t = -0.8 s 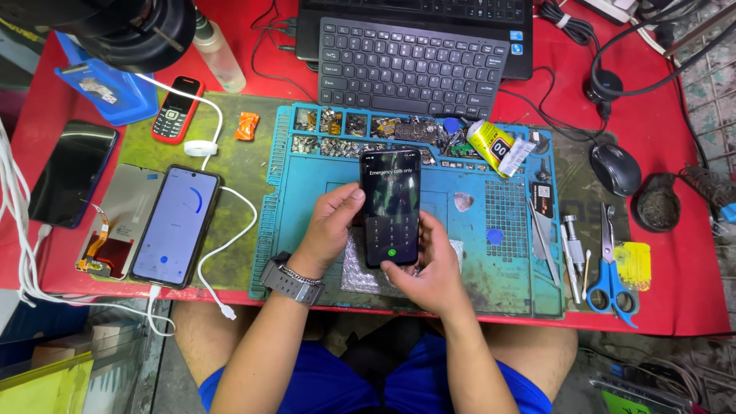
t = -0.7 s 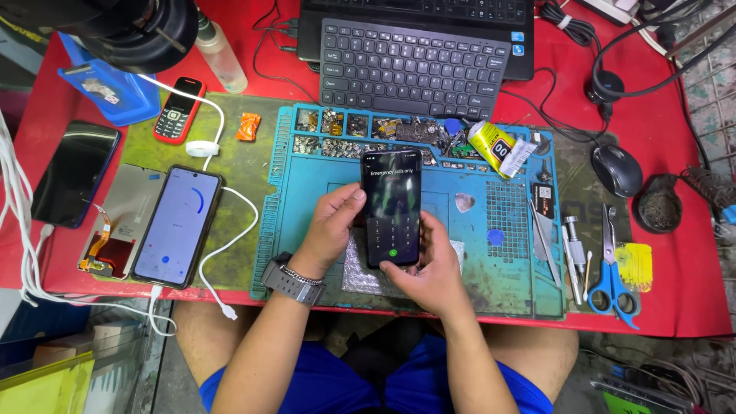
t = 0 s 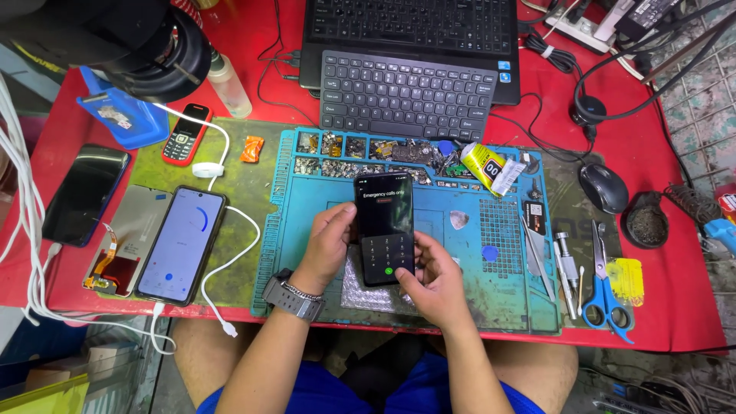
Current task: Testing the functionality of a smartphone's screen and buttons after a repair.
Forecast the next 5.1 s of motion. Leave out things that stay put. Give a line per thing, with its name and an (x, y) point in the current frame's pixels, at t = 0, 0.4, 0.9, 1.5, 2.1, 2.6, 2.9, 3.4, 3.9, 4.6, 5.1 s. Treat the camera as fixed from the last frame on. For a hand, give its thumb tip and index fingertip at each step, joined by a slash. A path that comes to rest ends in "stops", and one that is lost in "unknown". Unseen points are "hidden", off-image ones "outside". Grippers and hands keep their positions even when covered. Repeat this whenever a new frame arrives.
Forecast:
dark blue smartphone: (385, 229) (373, 233) (373, 234) (386, 223) (385, 224) (396, 217) (425, 237) (393, 240) (419, 228) (424, 243) (434, 241)
left hand: (355, 207)/(364, 221) (342, 195)/(336, 231) (341, 196)/(338, 230) (358, 205)/(371, 197) (360, 203)/(372, 187) (377, 220)/(386, 205) (370, 226)/(389, 218) (355, 199)/(378, 196) (368, 209)/(377, 199) (382, 217)/(391, 210) (382, 219)/(387, 202)
right hand: (398, 273)/(409, 235) (394, 277)/(402, 239) (398, 276)/(404, 241) (406, 271)/(411, 231) (419, 250)/(414, 231) (375, 271)/(417, 204) (469, 270)/(397, 251) (389, 285)/(405, 226) (423, 272)/(453, 210) (451, 290)/(455, 224) (463, 287)/(471, 216)

